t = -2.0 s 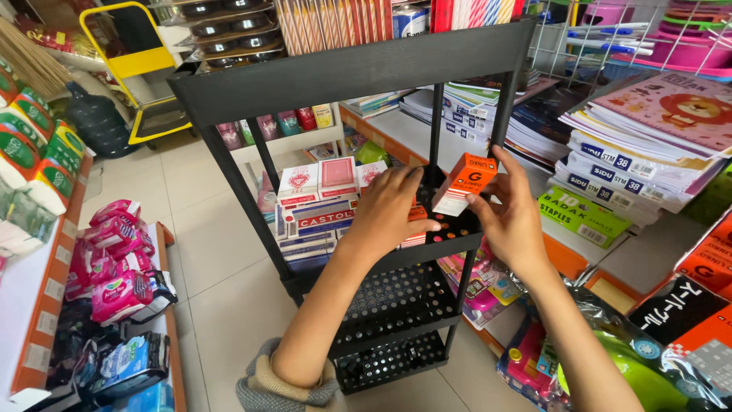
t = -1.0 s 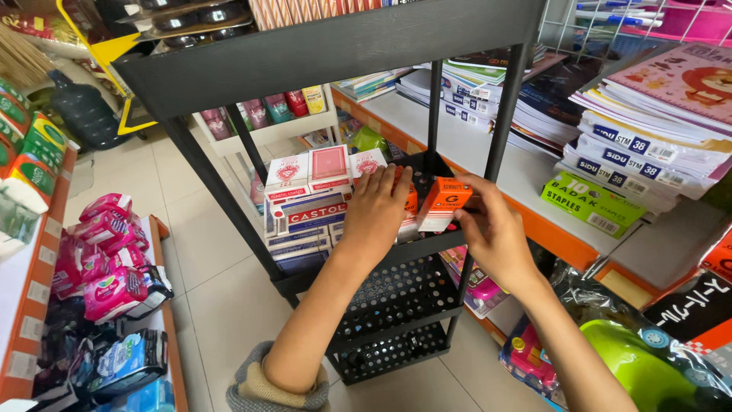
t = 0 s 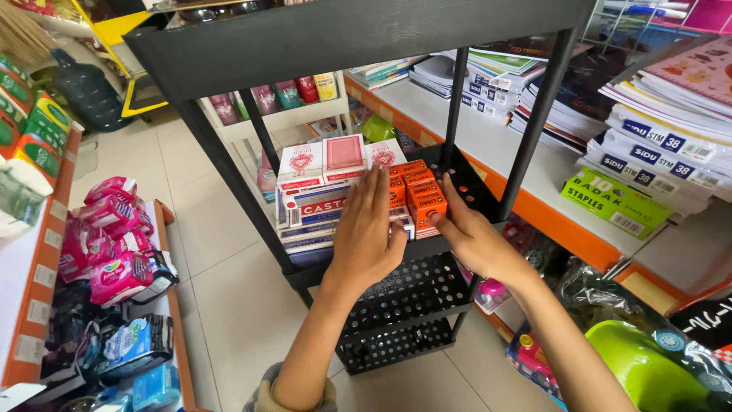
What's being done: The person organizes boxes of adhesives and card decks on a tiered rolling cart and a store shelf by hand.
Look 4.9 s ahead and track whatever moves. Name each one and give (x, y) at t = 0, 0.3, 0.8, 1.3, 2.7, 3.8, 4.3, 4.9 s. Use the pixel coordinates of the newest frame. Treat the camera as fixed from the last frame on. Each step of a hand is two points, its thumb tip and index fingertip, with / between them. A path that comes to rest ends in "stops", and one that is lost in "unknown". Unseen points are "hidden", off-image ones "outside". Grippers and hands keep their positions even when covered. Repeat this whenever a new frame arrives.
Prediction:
small orange glue box: hidden hidden hidden hidden outside outside outside (503, 188)
small orange glue box: hidden hidden hidden hidden outside outside outside (444, 176)
left hand: (397, 227)/(388, 169) (396, 224)/(386, 170) (306, 289)/(265, 273) (305, 293)/(303, 282) (717, 399)/(715, 356) outside outside (420, 206)/(416, 165)
right hand: (433, 216)/(441, 171) (427, 228)/(424, 180) (504, 242)/(499, 232) (485, 252)/(490, 266) outside outside outside (518, 190)/(508, 171)

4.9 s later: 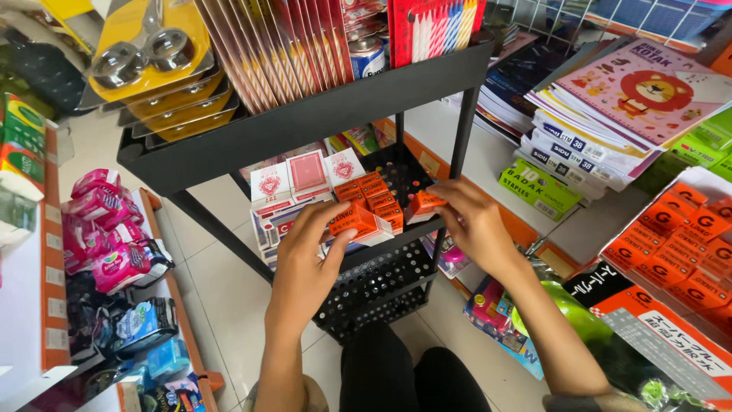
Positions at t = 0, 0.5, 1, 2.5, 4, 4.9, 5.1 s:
black tiered rolling cart: (337, 212) (337, 212) (337, 212) (337, 212) (337, 212) (318, 223) (310, 236)
small orange glue box: (426, 205) (401, 225) hidden hidden (229, 281) stops
small orange glue box: (359, 223) (388, 198) (452, 175) (431, 199) (237, 308) stops
left hand: (353, 232)/(349, 203) (383, 202)/(381, 173) (458, 172)/(452, 150) (434, 205)/(435, 192) (318, 293)/(272, 284) (308, 304)/(287, 278) (331, 334)/(294, 307)
right hand: (435, 207)/(427, 193) (419, 214)/(406, 199) (493, 205)/(488, 186) (439, 210)/(436, 196) (429, 267)/(427, 258) (350, 335)/(353, 324) (334, 346)/(330, 341)

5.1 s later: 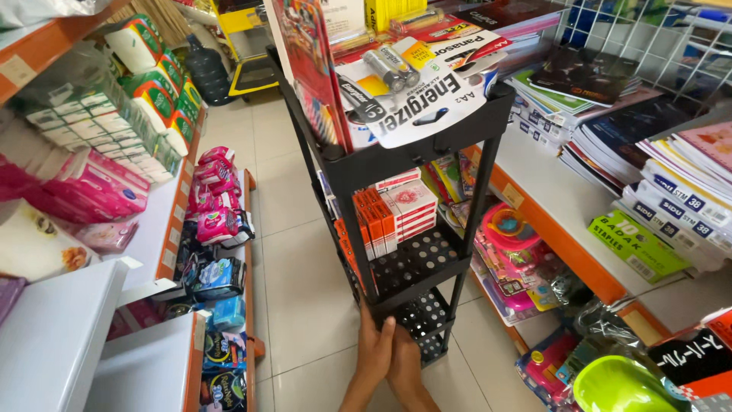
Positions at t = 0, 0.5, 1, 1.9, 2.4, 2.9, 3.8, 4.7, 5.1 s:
black tiered rolling cart: (395, 217) (370, 227) stops
small orange glue box: hidden hidden hidden outside outside outside outside (387, 284) (340, 251)
small orange glue box: hidden hidden hidden hidden outside outside outside (377, 327) (349, 332)
left hand: (389, 312)/(361, 282) (347, 315)/(324, 284) (339, 309)/(329, 284) outside/(730, 380) outside outside outside (371, 343)/(371, 324) (339, 349)/(339, 332)
right hand: (383, 335)/(380, 330) (368, 332)/(370, 322) (420, 307)/(421, 303) outside outside outside outside (403, 289)/(399, 271) (337, 253)/(333, 232)

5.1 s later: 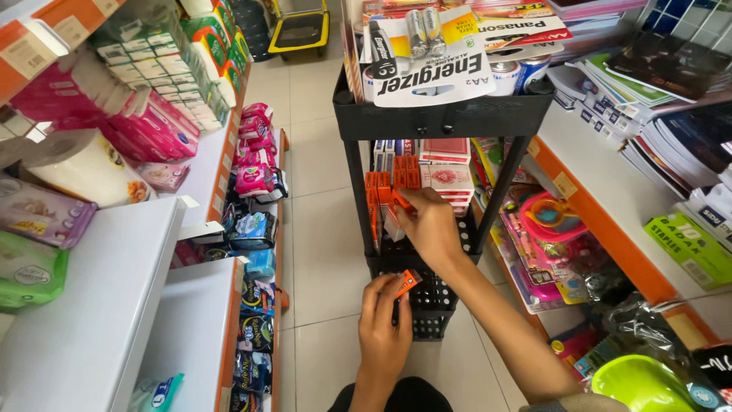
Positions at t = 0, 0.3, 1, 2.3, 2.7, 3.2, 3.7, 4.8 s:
small orange glue box: (398, 208) (386, 209) stops
small orange glue box: (406, 283) (402, 283) (382, 243) (384, 231) stops
left hand: (401, 295)/(403, 279) (398, 294)/(400, 279) (380, 253)/(373, 239) (391, 235)/(362, 216) (391, 235)/(361, 217) (392, 238)/(350, 218) (532, 274)/(486, 273) outside
right hand: (399, 209)/(398, 188) (384, 208)/(387, 189) (404, 224)/(393, 202) (384, 243)/(385, 211) (384, 243)/(383, 216) (396, 254)/(398, 217) (649, 327)/(668, 293) outside

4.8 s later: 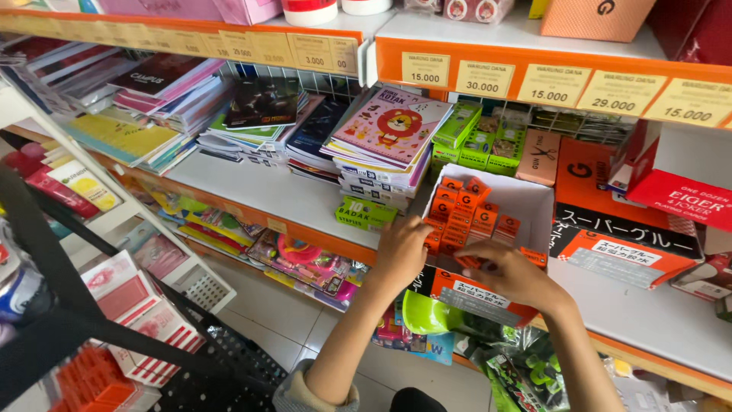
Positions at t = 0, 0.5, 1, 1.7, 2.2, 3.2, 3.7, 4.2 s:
small orange glue box: (469, 260) (471, 258) (481, 259) (250, 403) outside outside stops
small orange glue box: (433, 233) (432, 236) (414, 265) outside outside outside outside outside
left hand: (424, 252)/(432, 236) (426, 255)/(429, 242) (415, 263)/(411, 242) outside outside outside outside outside
right hand: (465, 277)/(456, 256) (472, 280)/(458, 250) (495, 281)/(489, 241) outside/(266, 366) outside outside outside outside

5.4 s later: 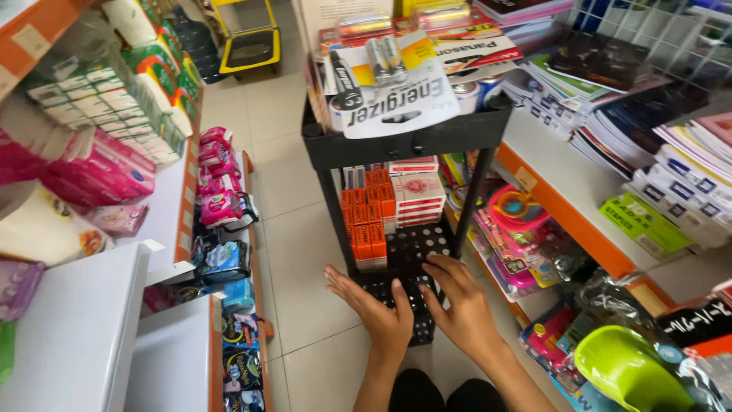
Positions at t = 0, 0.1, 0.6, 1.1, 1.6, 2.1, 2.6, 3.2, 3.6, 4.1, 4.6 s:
small orange glue box: hidden hidden outside outside outside outside outside (563, 277) (428, 248) (401, 223) (392, 222)
small orange glue box: hidden hidden outside outside outside outside outside (499, 277) (410, 291) (401, 288) (402, 289)
left hand: (395, 281)/(342, 277) (423, 289)/(370, 283) (674, 341)/(674, 288) outside outside outside outside (499, 284)/(505, 260) (402, 301)/(411, 284) (391, 300)/(401, 288) (392, 297)/(403, 285)
right hand: (423, 288)/(425, 266) (456, 297)/(454, 278) outside outside outside outside outside (582, 292)/(590, 273) (437, 255)/(441, 233) (399, 227)/(400, 208) (397, 240)/(393, 212)

